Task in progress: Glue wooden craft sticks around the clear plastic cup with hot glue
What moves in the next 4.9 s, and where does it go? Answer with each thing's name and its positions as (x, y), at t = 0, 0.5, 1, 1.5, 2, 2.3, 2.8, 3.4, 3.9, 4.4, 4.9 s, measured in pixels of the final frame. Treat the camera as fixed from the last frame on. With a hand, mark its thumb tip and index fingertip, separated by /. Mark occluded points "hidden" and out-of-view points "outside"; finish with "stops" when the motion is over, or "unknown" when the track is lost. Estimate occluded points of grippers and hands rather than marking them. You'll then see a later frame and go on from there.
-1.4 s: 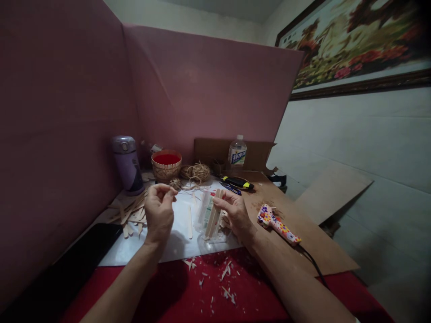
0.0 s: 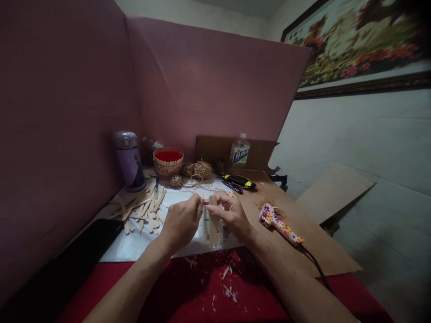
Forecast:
left hand: (203, 202)/(198, 213) (201, 200)/(201, 201) (207, 200)/(201, 206) (209, 201)/(200, 209) (205, 200)/(198, 210) (201, 205)/(199, 211) (196, 200)/(195, 212) (206, 206)/(207, 212) (192, 191)/(192, 204) (208, 204)/(202, 210) (203, 210)/(204, 211)
right hand: (209, 206)/(217, 214) (211, 202)/(216, 208) (210, 204)/(217, 210) (210, 206)/(218, 214) (209, 207)/(218, 213) (207, 209)/(216, 214) (215, 199)/(216, 202) (214, 199)/(215, 203) (210, 206)/(218, 214) (207, 209)/(216, 215) (207, 212)/(214, 216)

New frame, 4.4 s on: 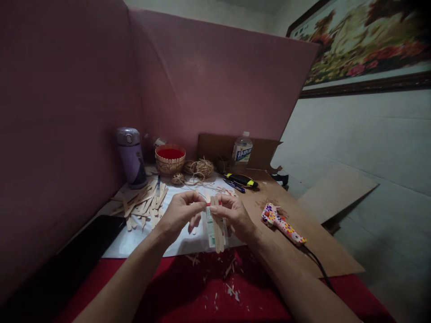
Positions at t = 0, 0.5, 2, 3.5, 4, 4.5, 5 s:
clear plastic cup with craft sticks: (215, 226) (216, 228) (219, 225) (221, 210) (214, 213) (211, 204) (209, 203)
left hand: (211, 202)/(205, 208) (206, 208)/(207, 209) (210, 205)/(208, 202) (210, 196)/(205, 199) (214, 201)/(213, 191) (211, 193)/(209, 186) (209, 191)/(210, 186)
right hand: (211, 208)/(219, 213) (210, 210)/(217, 214) (214, 206)/(222, 211) (224, 192)/(224, 194) (225, 187)/(215, 192) (217, 195)/(215, 180) (215, 196)/(214, 178)

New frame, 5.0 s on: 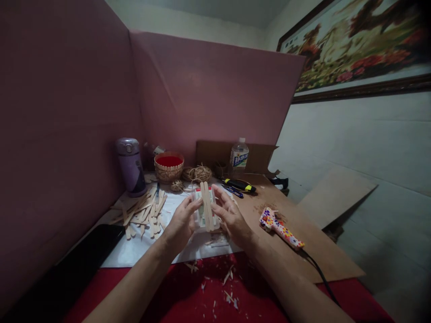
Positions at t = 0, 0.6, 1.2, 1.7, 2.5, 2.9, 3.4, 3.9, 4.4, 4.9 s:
clear plastic cup with craft sticks: (206, 209) (204, 209) (201, 207) (201, 206) (201, 206) (198, 204) (195, 204) (208, 219) (212, 220) (214, 226)
left hand: (205, 197)/(207, 193) (204, 197)/(205, 194) (199, 196)/(206, 191) (198, 196)/(206, 193) (197, 195)/(201, 190) (194, 195)/(202, 188) (196, 196)/(198, 189) (208, 205)/(207, 199) (214, 208)/(211, 201) (221, 215)/(219, 206)
right hand: (212, 203)/(210, 185) (208, 206)/(208, 186) (214, 203)/(208, 187) (210, 208)/(206, 190) (223, 197)/(211, 189) (214, 204)/(205, 192) (205, 213)/(201, 195) (219, 198)/(210, 188) (219, 199)/(212, 191) (220, 196)/(209, 199)

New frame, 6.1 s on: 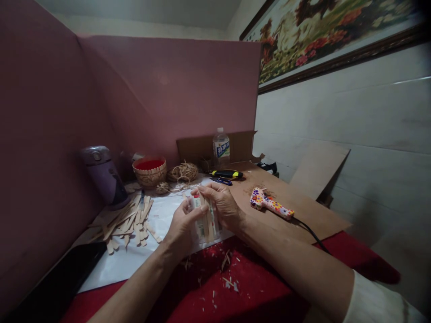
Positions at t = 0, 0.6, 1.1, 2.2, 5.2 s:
clear plastic cup with craft sticks: (205, 219) (196, 211) stops
left hand: (209, 204)/(204, 196) (197, 197)/(197, 190) (193, 199)/(196, 186) (192, 200)/(192, 189) (188, 196)/(191, 195)
right hand: (200, 185)/(198, 192) (197, 195)/(192, 185) (196, 197)/(192, 182) (194, 198)/(190, 182) (193, 194)/(190, 178)

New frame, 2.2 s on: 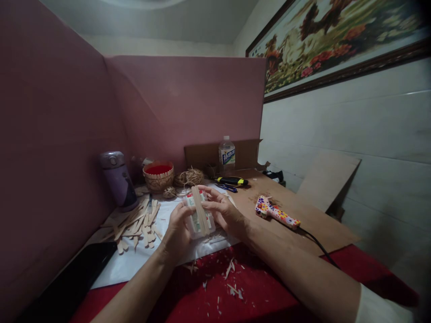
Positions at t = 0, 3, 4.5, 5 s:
clear plastic cup with craft sticks: (200, 214) (200, 214) (188, 208) (185, 206)
left hand: (200, 204)/(200, 194) (196, 201)/(198, 199) (183, 197)/(181, 193) (182, 196)/(176, 195)
right hand: (202, 203)/(197, 188) (200, 199)/(198, 184) (198, 204)/(195, 190) (188, 219)/(185, 200)

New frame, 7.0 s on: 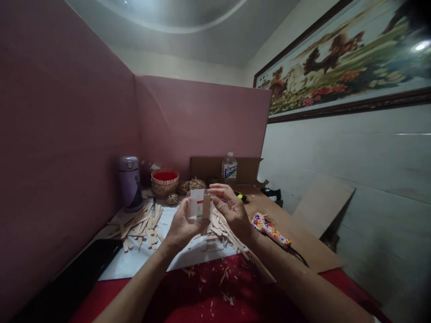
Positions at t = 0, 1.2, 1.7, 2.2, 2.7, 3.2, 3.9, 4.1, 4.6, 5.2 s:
clear plastic cup with craft sticks: (199, 205) (211, 225) (217, 225) (221, 230) (224, 234) stops
left hand: (212, 222)/(201, 204) (209, 230)/(205, 205) (223, 234)/(219, 209) (225, 243)/(212, 197) (225, 249)/(216, 202) (228, 249)/(220, 200) (224, 230)/(224, 204) (222, 231)/(226, 210) (219, 226)/(228, 215) (221, 231)/(230, 219)
right hand: (214, 198)/(208, 193) (236, 231)/(232, 224) (234, 221)/(229, 208) (234, 216)/(234, 217) (238, 219)/(239, 223) (239, 224)/(234, 218) (235, 208)/(236, 212) (236, 209)/(235, 212) (239, 218)/(231, 216) (239, 222)/(235, 217)

